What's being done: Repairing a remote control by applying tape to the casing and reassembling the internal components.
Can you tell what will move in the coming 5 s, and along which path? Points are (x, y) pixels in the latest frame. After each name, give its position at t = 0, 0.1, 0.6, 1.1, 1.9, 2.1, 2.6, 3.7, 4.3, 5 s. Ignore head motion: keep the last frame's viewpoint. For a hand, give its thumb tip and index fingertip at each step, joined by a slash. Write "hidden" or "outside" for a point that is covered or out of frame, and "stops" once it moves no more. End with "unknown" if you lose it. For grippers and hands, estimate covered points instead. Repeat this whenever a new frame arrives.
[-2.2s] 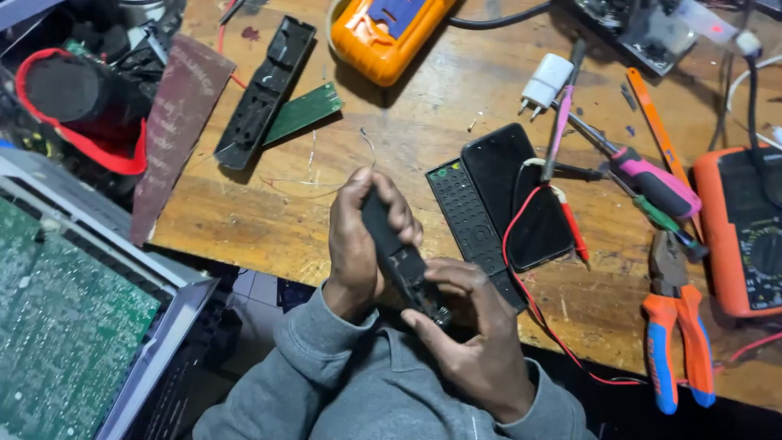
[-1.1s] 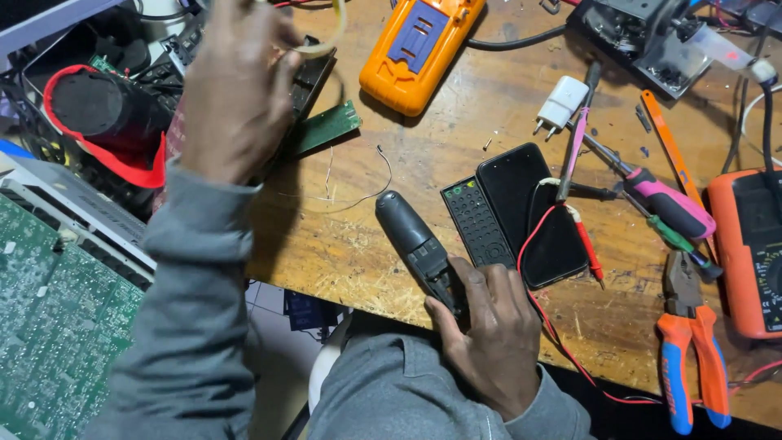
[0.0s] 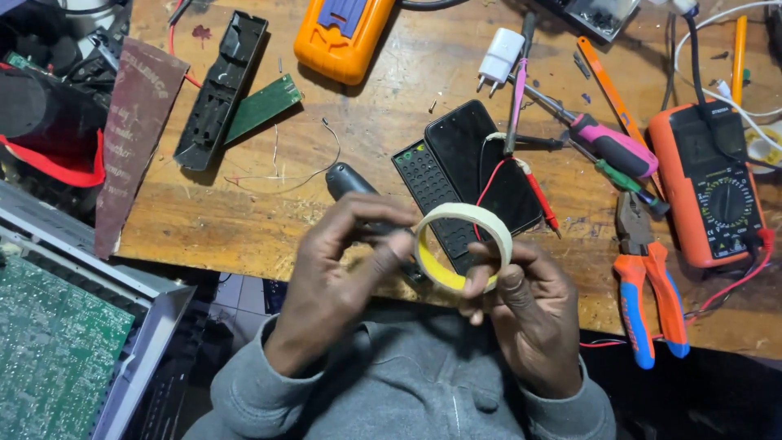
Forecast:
black Nokia remote control: (364, 203) (364, 203) (364, 203) (392, 242) (400, 269) (406, 239) (377, 209) (363, 217) stops
roll of masking tape: (463, 248) (463, 256) (467, 261) (521, 250) (506, 252) (501, 256) (466, 271) (480, 272) (479, 283) (461, 284)
left hand: (406, 241)/(412, 222) (437, 287)/(449, 223) (446, 310)/(451, 276) (389, 267)/(415, 232) (389, 238)/(430, 231) (400, 246)/(413, 207) (399, 219)/(369, 175) (427, 281)/(458, 241) (427, 287)/(445, 294) (405, 253)/(444, 250)
right hand: (509, 273)/(476, 249) (517, 266)/(476, 247) (516, 274)/(491, 256) (557, 289)/(551, 240) (541, 280)/(537, 270) (543, 276)/(535, 278) (506, 286)/(509, 252) (534, 268)/(509, 238) (537, 287)/(516, 254) (481, 319)/(494, 290)

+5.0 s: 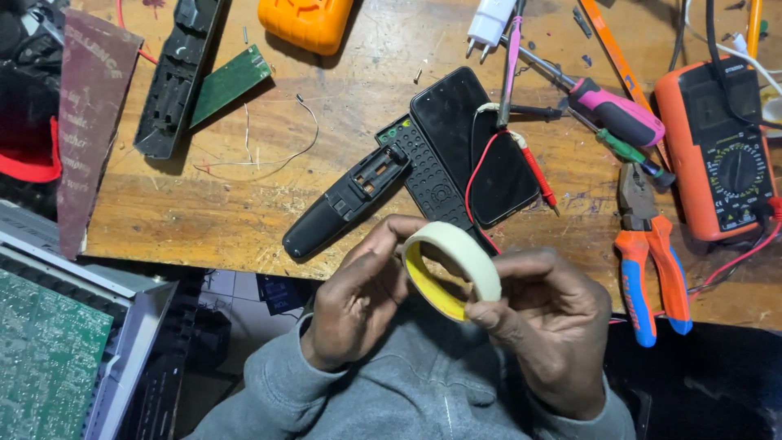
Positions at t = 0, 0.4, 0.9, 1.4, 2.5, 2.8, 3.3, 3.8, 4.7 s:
black Nokia remote control: (347, 202) (347, 202) (347, 202) (347, 202) (347, 202) (347, 202) (370, 186) (385, 285) (430, 307)
roll of masking tape: (451, 271) (435, 290) (453, 277) (454, 259) (431, 268) (418, 259) (483, 257) (459, 299) (488, 302)
left hand: (388, 240)/(432, 234) (412, 236)/(442, 248) (417, 238)/(436, 194) (424, 273)/(439, 262) (402, 222)/(430, 245) (385, 210)/(414, 234) (380, 206)/(365, 150) (408, 267)/(403, 186) (436, 318)/(441, 288)
right hand: (474, 308)/(488, 275) (481, 291)/(451, 287) (509, 258)/(529, 267) (515, 253)/(531, 249) (478, 273)/(486, 226) (471, 264)/(469, 259) (522, 287)/(518, 277) (481, 285)/(470, 284) (479, 290)/(457, 283)

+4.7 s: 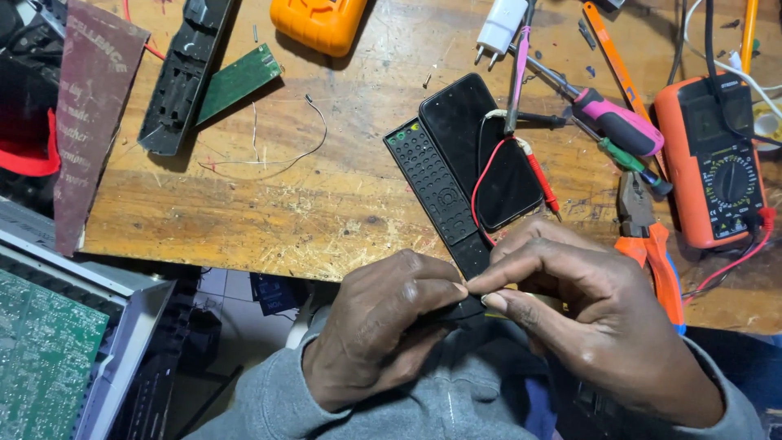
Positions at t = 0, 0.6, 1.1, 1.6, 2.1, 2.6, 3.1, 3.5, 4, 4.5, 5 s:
black Nokia remote control: (447, 312) (426, 285) (386, 297) (339, 247) (316, 225) (307, 226) (307, 231) (317, 220) (325, 224) (356, 244) (377, 236)
roll of masking tape: (503, 308) (513, 277) (466, 279) (428, 339) (406, 356) (404, 358) (402, 365) (400, 345) (408, 274) (431, 327) (432, 345)
left hand: (455, 323)/(460, 294) (451, 292)/(448, 265) (390, 223)/(383, 198) (310, 144)/(297, 120) (241, 107)/(238, 86) (212, 107)/(208, 86) (210, 117)/(195, 92) (233, 125)/(253, 107) (261, 157)/(293, 145) (305, 215)/(305, 166) (362, 229)/(369, 217)
right hand: (494, 295)/(472, 288) (517, 315)/(525, 245) (497, 269)/(481, 221) (438, 316)/(418, 261) (401, 335)/(389, 281) (404, 341)/(400, 284) (404, 344)/(394, 291) (398, 328)/(407, 286) (422, 299)/(427, 288) (418, 284)/(433, 273) (419, 257)/(424, 249)

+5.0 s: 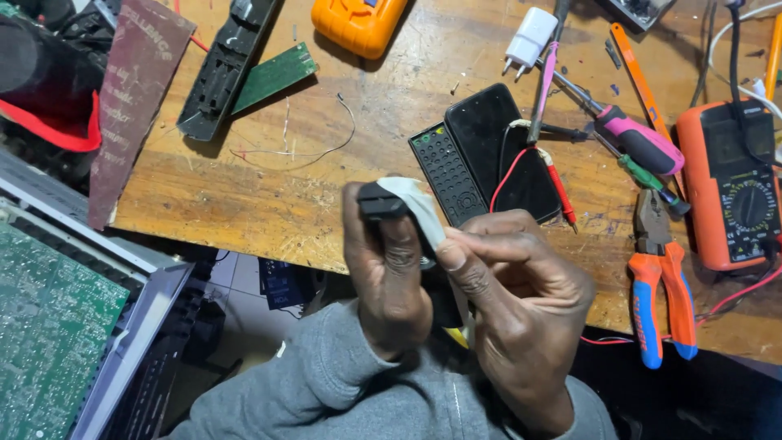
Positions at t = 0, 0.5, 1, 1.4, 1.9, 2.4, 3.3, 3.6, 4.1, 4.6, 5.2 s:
black Nokia remote control: (409, 226) (427, 228) (452, 305) (435, 285) (359, 202) (334, 192) (286, 236) (219, 159) (369, 165) (424, 217) (458, 281)
roll of masking tape: (457, 334) (465, 344) (479, 369) (475, 353) (476, 284) (454, 290) (464, 299) (500, 255) (480, 290) (528, 287) (515, 298)
left hand: (398, 217)/(402, 208) (431, 239)/(445, 196) (464, 230)/(496, 230) (466, 210)/(479, 225) (330, 117)/(349, 121) (369, 155)/(379, 199) (400, 251)/(392, 267) (306, 209)/(345, 211) (413, 142)/(421, 192) (377, 202)/(372, 165) (483, 328)/(484, 229)
right hand: (446, 250)/(452, 243) (457, 228)/(468, 218) (491, 207)/(478, 209) (469, 189)/(446, 179) (442, 282)/(459, 266) (432, 272)/(441, 264) (466, 272)/(463, 284) (478, 235)/(487, 251) (414, 286)/(460, 236) (522, 256)/(532, 222) (521, 229)/(497, 220)

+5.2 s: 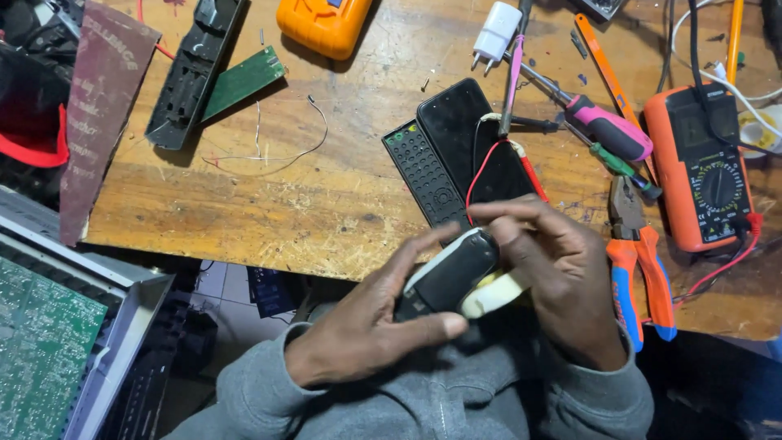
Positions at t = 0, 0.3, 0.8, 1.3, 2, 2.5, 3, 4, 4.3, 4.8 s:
black Nokia remote control: (437, 279) (415, 261) (410, 253) (421, 261) (427, 275) (422, 286) (403, 284) (417, 304) (408, 294) (412, 302)
roll of masking tape: (495, 293) (488, 272) (479, 300) (498, 274) (503, 279) (497, 279) (496, 271) (471, 307) (467, 279) (459, 279)
left hand: (460, 325)/(462, 227) (444, 294)/(436, 189) (435, 268)/(439, 189) (446, 273)/(442, 233) (447, 289)/(439, 260) (447, 302)/(418, 275) (438, 298)/(431, 261) (419, 263)/(424, 228) (397, 226)/(424, 245) (357, 209)/(416, 258)
right hand: (497, 225)/(475, 217) (520, 262)/(494, 226) (490, 288)/(478, 299) (515, 262)/(499, 266) (468, 270)/(454, 252) (458, 271)/(474, 266) (507, 288)/(526, 214) (455, 285)/(437, 254) (452, 280)/(460, 246) (483, 257)/(456, 235)

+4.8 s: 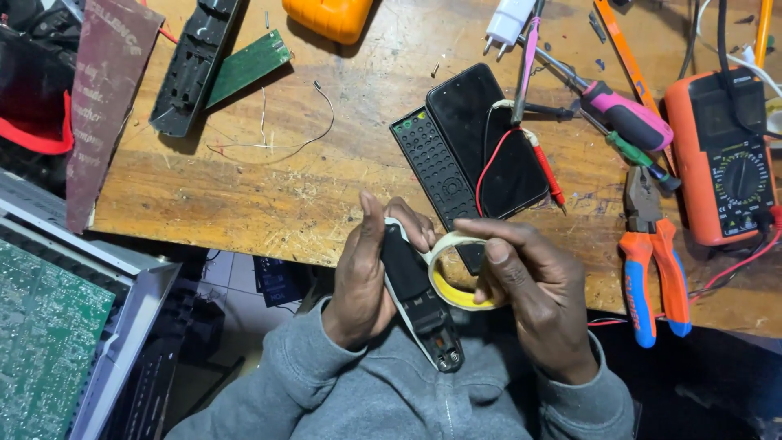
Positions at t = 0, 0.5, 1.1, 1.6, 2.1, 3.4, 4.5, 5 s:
black Nokia remote control: (419, 293) (425, 305) (407, 268) (385, 247) (361, 215) (283, 194) (345, 155) (334, 153)
roll of masking tape: (468, 270) (491, 329) (497, 358) (463, 355) (456, 338) (436, 314) (451, 306) (445, 316)
left hand: (362, 197)/(423, 248) (404, 217)/(436, 260) (324, 151)/(393, 206) (277, 130)/(360, 181) (363, 162)/(396, 182) (396, 210)/(384, 247) (435, 186)/(414, 219) (431, 200)/(415, 230)
right hand: (494, 247)/(464, 224) (473, 303)/(455, 282) (475, 336)/(460, 287) (449, 340)/(454, 287) (433, 315)/(446, 272) (428, 275)/(430, 274) (442, 266)/(429, 254) (439, 274)/(440, 278)

